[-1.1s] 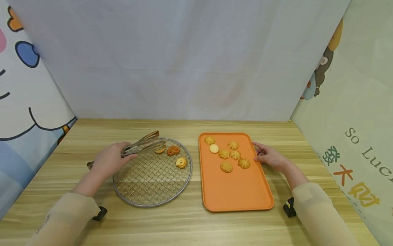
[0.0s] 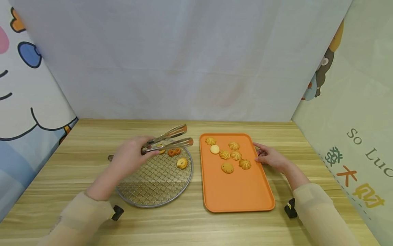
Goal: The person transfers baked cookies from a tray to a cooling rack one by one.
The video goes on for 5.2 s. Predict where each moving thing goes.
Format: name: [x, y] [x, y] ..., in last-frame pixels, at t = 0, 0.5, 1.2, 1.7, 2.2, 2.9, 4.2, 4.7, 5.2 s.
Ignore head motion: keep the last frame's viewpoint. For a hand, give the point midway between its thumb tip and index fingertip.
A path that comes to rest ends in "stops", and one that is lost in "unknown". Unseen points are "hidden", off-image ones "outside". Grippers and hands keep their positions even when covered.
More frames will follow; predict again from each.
metal tongs: [152, 145] [177, 153] [195, 157] [199, 158] [201, 159] [202, 159] [194, 153] [183, 148] [167, 148]
flat round speckled cookie: [227, 167] [227, 167] [227, 167] [227, 167] [227, 167] [228, 167] [223, 158] [215, 151] [204, 149]
left hand: [158, 144] [181, 152] [197, 159] [201, 158] [203, 158] [204, 159] [197, 153] [187, 149] [173, 148]

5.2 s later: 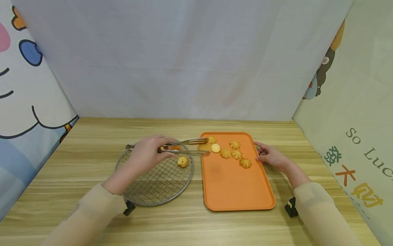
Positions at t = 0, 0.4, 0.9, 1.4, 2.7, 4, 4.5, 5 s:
metal tongs: [168, 148] [158, 152] [145, 161] [143, 168] [142, 168] [177, 147] [198, 150] [210, 151]
flat round speckled cookie: [204, 148] [194, 152] [181, 160] [177, 169] [176, 174] [174, 179] stops
left hand: [174, 147] [164, 151] [152, 159] [149, 166] [149, 167] [181, 146] [201, 150] [211, 151]

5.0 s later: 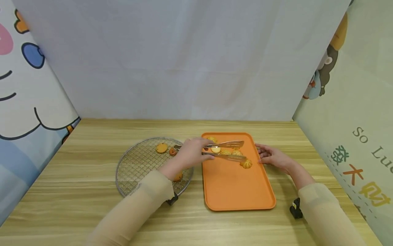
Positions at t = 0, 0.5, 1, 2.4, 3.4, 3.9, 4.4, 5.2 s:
metal tongs: [211, 149] [219, 152] [222, 153] [223, 157] [218, 150] [212, 145] [199, 142] [174, 144]
golden swirl cookie: [246, 163] [246, 163] [246, 163] [246, 165] [245, 159] [241, 153] [231, 146] [210, 143]
left hand: [212, 149] [219, 152] [223, 153] [222, 156] [219, 151] [214, 146] [203, 142] [180, 143]

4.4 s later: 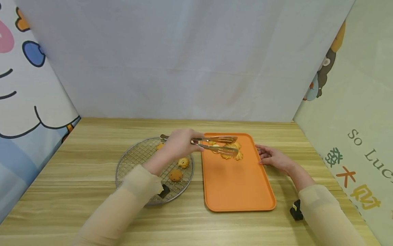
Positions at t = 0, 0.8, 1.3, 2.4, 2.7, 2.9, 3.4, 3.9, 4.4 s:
metal tongs: [200, 142] [174, 144] [158, 150] [137, 161] [138, 161] [138, 161] [136, 161] [139, 157] [148, 149]
golden swirl cookie: [232, 146] [210, 144] [193, 148] [170, 160] [169, 161] [170, 161] [172, 163] stops
left hand: [203, 143] [180, 143] [164, 148] [144, 158] [144, 158] [144, 158] [144, 159] [146, 155] [154, 147]

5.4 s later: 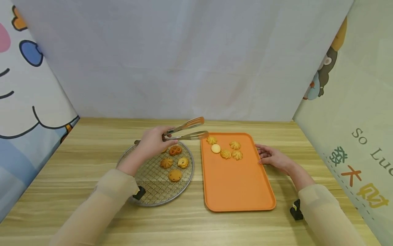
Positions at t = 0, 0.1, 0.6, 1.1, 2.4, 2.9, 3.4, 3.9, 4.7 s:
metal tongs: [172, 135] [173, 135] [185, 134] [188, 135] [190, 138] [190, 138] [190, 138] [189, 138] [184, 132]
golden swirl cookie: [211, 140] [211, 140] [211, 140] [211, 140] [211, 140] [211, 140] [212, 139] [211, 138] [209, 132]
left hand: [177, 134] [179, 133] [188, 133] [191, 135] [192, 138] [192, 138] [191, 138] [191, 137] [187, 132]

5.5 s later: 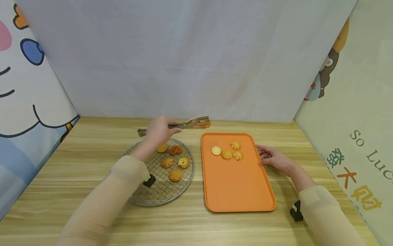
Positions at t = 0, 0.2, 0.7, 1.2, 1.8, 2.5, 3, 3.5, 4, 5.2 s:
metal tongs: [174, 126] [170, 126] [158, 128] [141, 135] [119, 143] [115, 154] [118, 156] [119, 158] [118, 159] [129, 148]
golden swirl cookie: [204, 124] [202, 123] [194, 124] [177, 129] [154, 134] [149, 146] [152, 151] [153, 153] [153, 159] [153, 159]
left hand: [180, 127] [177, 127] [165, 128] [148, 134] [127, 141] [124, 152] [127, 154] [127, 156] [127, 157] [140, 146]

